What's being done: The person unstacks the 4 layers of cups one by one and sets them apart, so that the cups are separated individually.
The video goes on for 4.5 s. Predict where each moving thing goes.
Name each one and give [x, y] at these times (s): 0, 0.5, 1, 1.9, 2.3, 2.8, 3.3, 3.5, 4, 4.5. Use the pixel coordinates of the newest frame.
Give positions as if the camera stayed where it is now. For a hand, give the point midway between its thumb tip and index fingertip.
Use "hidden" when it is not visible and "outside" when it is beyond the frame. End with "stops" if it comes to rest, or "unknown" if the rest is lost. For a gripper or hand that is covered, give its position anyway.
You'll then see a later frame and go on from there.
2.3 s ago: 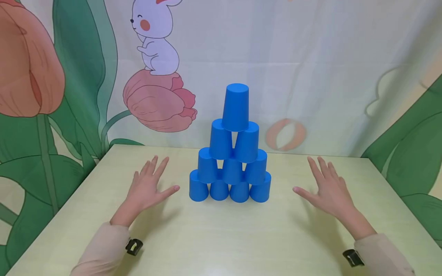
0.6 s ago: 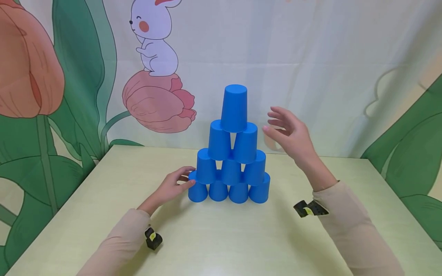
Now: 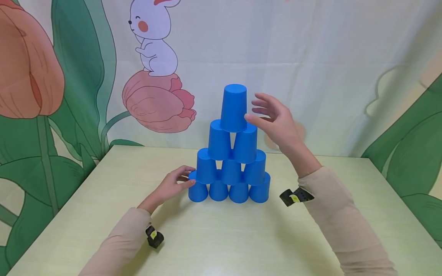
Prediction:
blue plastic cup: [234, 108] [234, 108] [236, 106] [260, 113] [277, 123] [292, 140] [296, 154] [294, 160] [293, 167] [289, 173]
right hand: [249, 107] [239, 104] [235, 104] [259, 110] [274, 120] [288, 135] [292, 148] [290, 155] [288, 161] [285, 166]

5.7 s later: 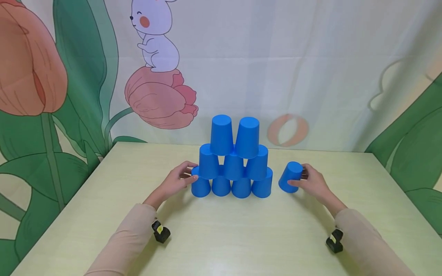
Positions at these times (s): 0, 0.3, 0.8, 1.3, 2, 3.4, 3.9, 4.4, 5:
blue plastic cup: [247, 138] [247, 138] [247, 138] [247, 138] [247, 138] [247, 137] [252, 136] [265, 135] [289, 138]
right hand: [288, 170] [291, 166] [296, 160] [285, 154] [266, 147] [246, 142] [249, 141] [261, 140] [282, 144]

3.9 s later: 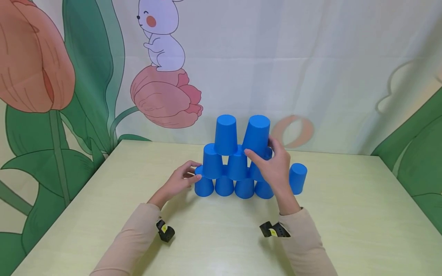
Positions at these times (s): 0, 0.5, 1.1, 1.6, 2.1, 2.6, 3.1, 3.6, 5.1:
blue plastic cup: [256, 136] [270, 136] [294, 139] [311, 144] [325, 151] [329, 159] [329, 164] [326, 169] [319, 184]
right hand: [253, 142] [265, 141] [287, 145] [304, 149] [317, 155] [323, 162] [323, 165] [320, 169] [310, 182]

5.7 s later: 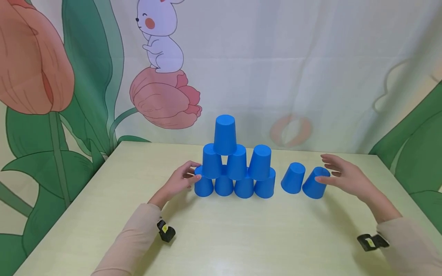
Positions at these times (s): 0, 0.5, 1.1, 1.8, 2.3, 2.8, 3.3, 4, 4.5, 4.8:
blue plastic cup: [225, 135] [225, 135] [225, 135] [225, 135] [224, 135] [225, 136] [237, 139] [260, 154] [273, 164] [281, 170]
right hand: [311, 164] [290, 154] [267, 140] [244, 131] [226, 127] [223, 128] [236, 130] [258, 142] [270, 153] [279, 160]

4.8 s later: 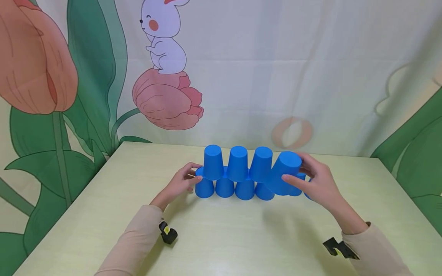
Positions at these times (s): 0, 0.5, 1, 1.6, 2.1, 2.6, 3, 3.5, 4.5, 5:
blue plastic cup: [283, 172] [296, 183] [307, 186] [323, 190] [330, 190] [341, 189] [339, 187] [336, 187] stops
right hand: [281, 163] [292, 172] [304, 178] [319, 181] [328, 183] [339, 181] [337, 180] [343, 176] [325, 169] [311, 168]

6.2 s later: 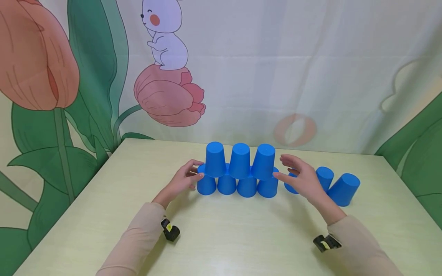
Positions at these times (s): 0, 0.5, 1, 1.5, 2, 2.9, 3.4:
blue plastic cup: [264, 162] [264, 162] [262, 162] [269, 163] [276, 165] [300, 161] [318, 159]
right hand: [273, 161] [262, 158] [259, 155] [264, 156] [272, 157] [295, 155] [314, 153]

